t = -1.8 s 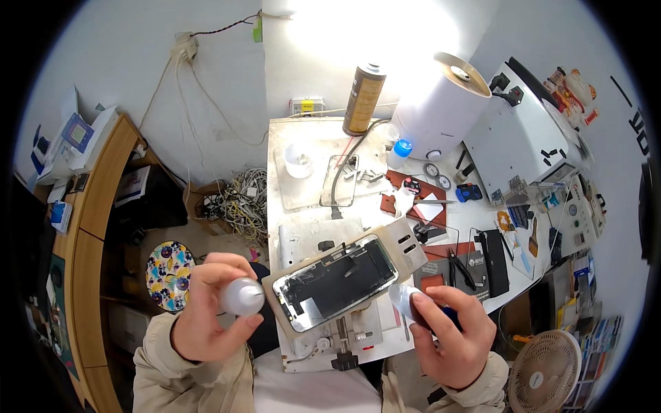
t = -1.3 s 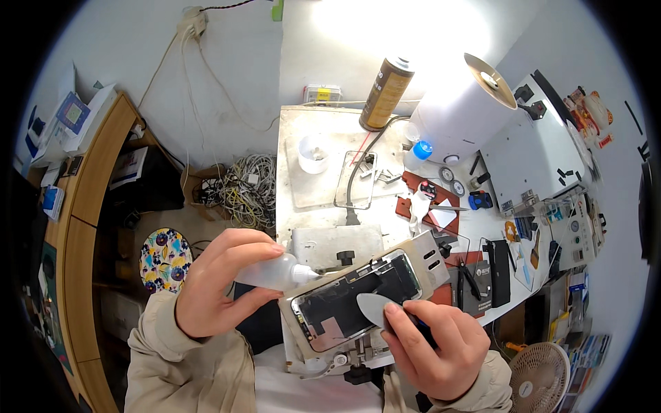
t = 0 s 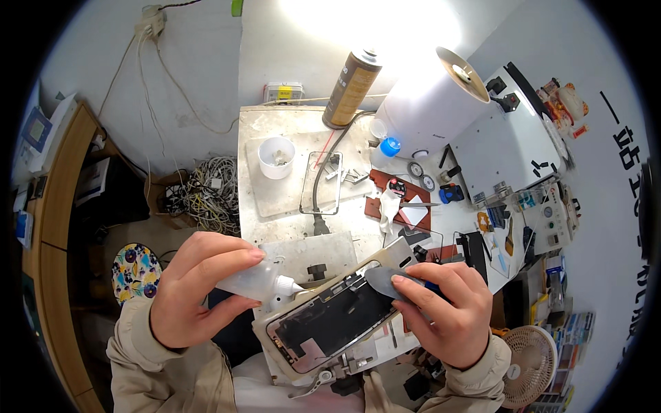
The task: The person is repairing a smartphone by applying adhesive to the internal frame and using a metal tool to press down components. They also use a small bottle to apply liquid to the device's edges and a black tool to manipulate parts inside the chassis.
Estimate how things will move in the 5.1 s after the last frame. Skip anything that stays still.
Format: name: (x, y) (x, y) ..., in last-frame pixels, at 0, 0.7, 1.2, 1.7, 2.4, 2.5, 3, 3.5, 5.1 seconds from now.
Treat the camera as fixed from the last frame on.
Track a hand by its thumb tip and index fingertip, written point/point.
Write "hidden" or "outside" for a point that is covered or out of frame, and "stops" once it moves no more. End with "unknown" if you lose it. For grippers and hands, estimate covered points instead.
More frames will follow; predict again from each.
translucent squeeze bottle with needle tip: (253, 280) (260, 275) (306, 258) (321, 262) (315, 251) (312, 251) (309, 251) (258, 405) (192, 304)
left hand: (256, 303)/(260, 257) (262, 300)/(268, 253) (298, 283)/(327, 245) (312, 288)/(343, 253) (300, 276)/(329, 234) (298, 276)/(326, 233) (296, 277)/(314, 222) (287, 404)/(271, 388) (209, 326)/(179, 281)

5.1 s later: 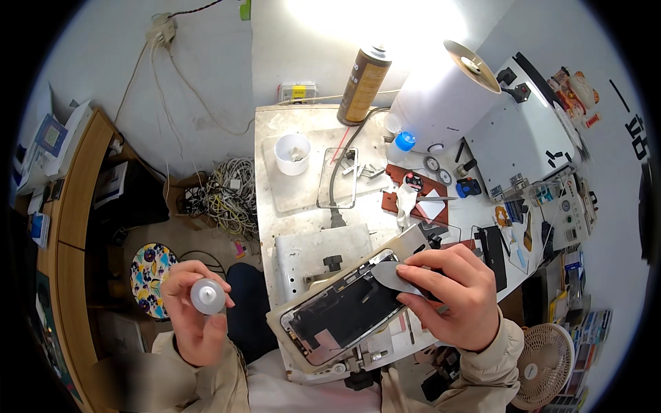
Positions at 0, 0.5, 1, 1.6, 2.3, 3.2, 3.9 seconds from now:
translucent squeeze bottle with needle tip: (208, 295) (260, 266) (318, 259) (331, 256) (313, 240) (267, 233) (272, 233)
left hand: (224, 317)/(196, 273) (258, 289)/(258, 240) (312, 283)/(333, 242) (324, 282)/(349, 244) (306, 266)/(319, 217) (275, 260)/(272, 209) (276, 260)/(276, 212)

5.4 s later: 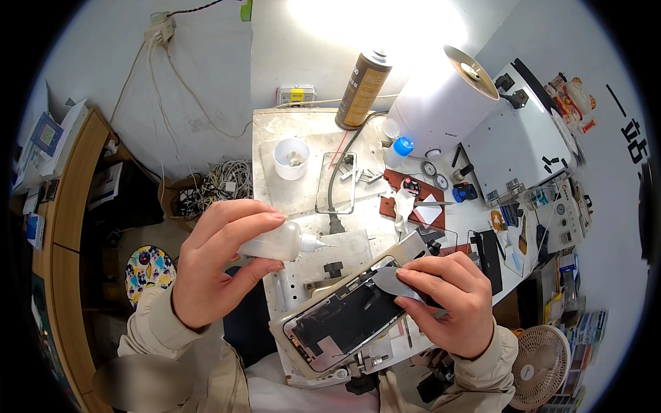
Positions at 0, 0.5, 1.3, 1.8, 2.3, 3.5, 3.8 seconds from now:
translucent squeeze bottle with needle tip: (275, 241) (274, 240) (274, 240) (293, 259) (321, 270) (303, 258) (294, 253)
left hand: (278, 263)/(280, 219) (277, 265)/(279, 219) (278, 267)/(279, 219) (291, 285)/(293, 236) (314, 295)/(333, 255) (301, 284)/(307, 233) (296, 281)/(298, 228)

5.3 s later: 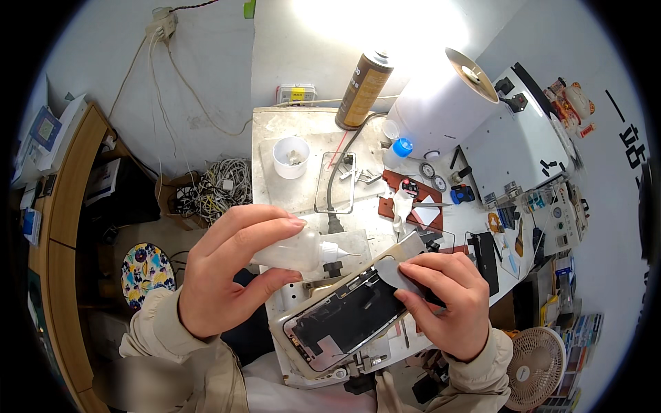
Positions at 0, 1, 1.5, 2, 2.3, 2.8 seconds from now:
translucent squeeze bottle with needle tip: (292, 249) (291, 248) (294, 254) (314, 264) (323, 268) (332, 268)
left hand: (297, 280)/(294, 226) (295, 280)/(292, 226) (297, 283)/(299, 232) (306, 293)/(324, 248) (315, 297)/(337, 255) (326, 296)/(348, 255)

